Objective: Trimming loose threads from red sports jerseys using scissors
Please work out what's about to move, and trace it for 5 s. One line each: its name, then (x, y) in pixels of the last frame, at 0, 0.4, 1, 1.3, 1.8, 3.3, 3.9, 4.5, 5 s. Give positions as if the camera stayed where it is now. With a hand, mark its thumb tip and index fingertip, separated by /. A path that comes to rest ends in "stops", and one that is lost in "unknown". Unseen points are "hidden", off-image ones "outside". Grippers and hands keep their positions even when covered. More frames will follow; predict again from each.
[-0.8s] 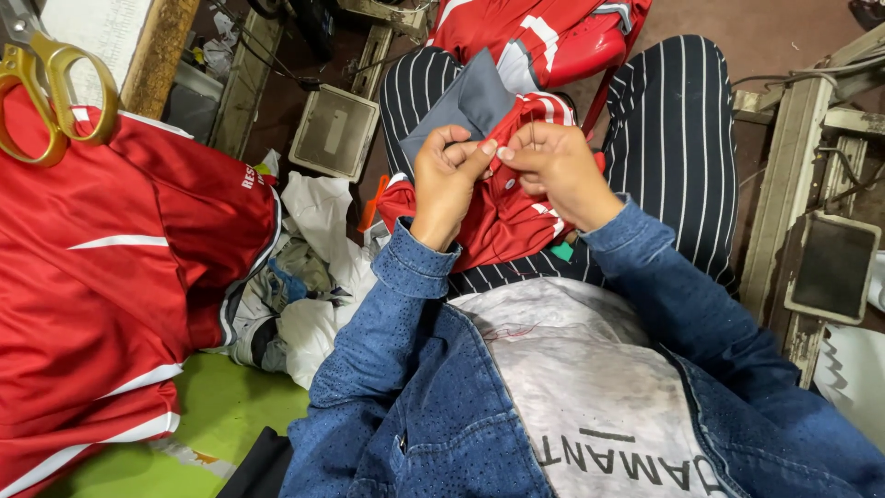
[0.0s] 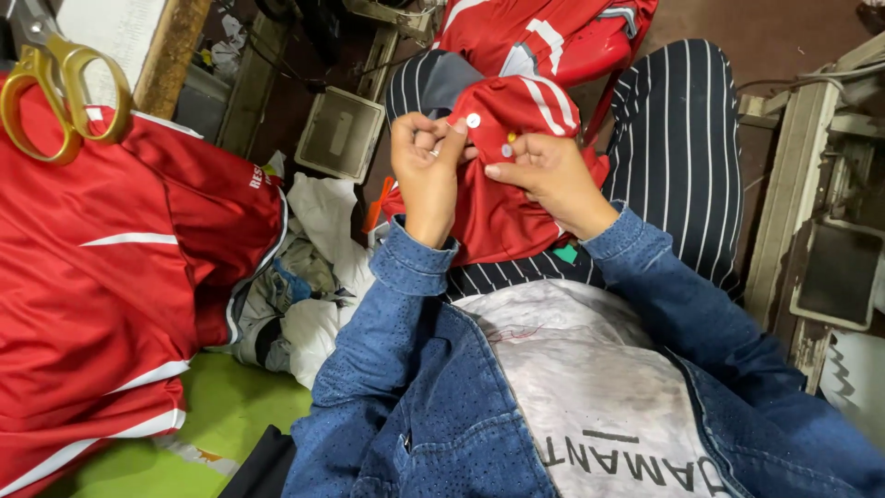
red jersey with gray collar: (498, 173) (495, 182) (490, 178) (495, 186) (491, 182) (488, 195) (485, 205) (485, 200) (487, 195)
left hand: (455, 124)/(429, 121) (495, 162)/(504, 143) (464, 151)/(462, 128) (476, 152)/(469, 150) (468, 139)/(449, 121) (469, 164)/(449, 136) (445, 162)/(431, 144) (447, 176)/(427, 140) (445, 179)/(430, 154)
right hand: (487, 174)/(501, 160) (511, 189)/(520, 174) (522, 183)/(534, 174) (518, 194)/(530, 181) (517, 190)/(534, 194) (515, 201)/(541, 212) (514, 183)/(540, 195) (518, 187)/(524, 194) (511, 191)/(521, 198)

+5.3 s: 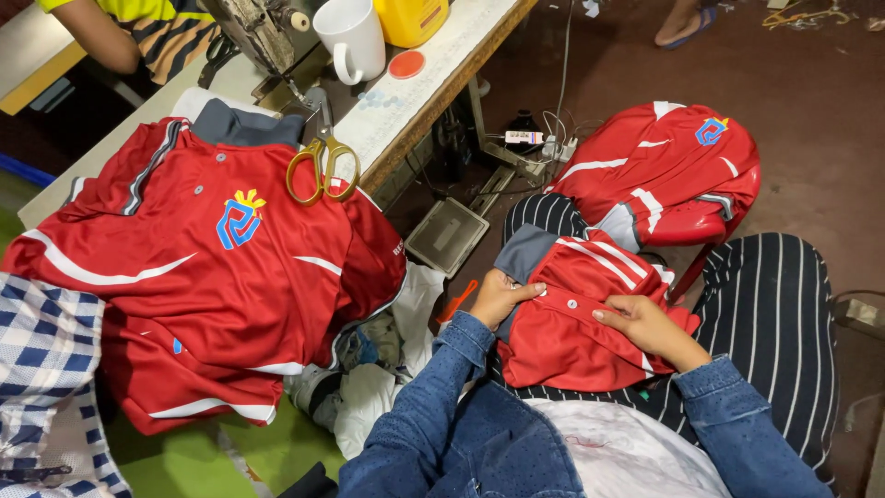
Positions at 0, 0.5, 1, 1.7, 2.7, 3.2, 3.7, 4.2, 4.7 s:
red jersey with gray collar: (577, 313) (579, 313) (582, 313) (582, 314) (582, 315) (583, 314) (582, 314) (582, 313) (592, 322)
left hand: (547, 288)/(539, 267) (548, 285)/(540, 264) (549, 284)/(542, 262) (548, 282)/(540, 260) (548, 284)/(540, 260) (548, 283)/(541, 262) (549, 283)/(541, 261) (549, 284)/(541, 262) (589, 283)/(579, 257)
right hand: (598, 317)/(604, 325) (597, 316)/(602, 325) (595, 318)/(602, 325) (595, 317)/(601, 324) (593, 317)/(602, 325) (594, 317)/(602, 325) (593, 317)/(601, 324) (593, 318)/(600, 325) (650, 273)/(654, 295)

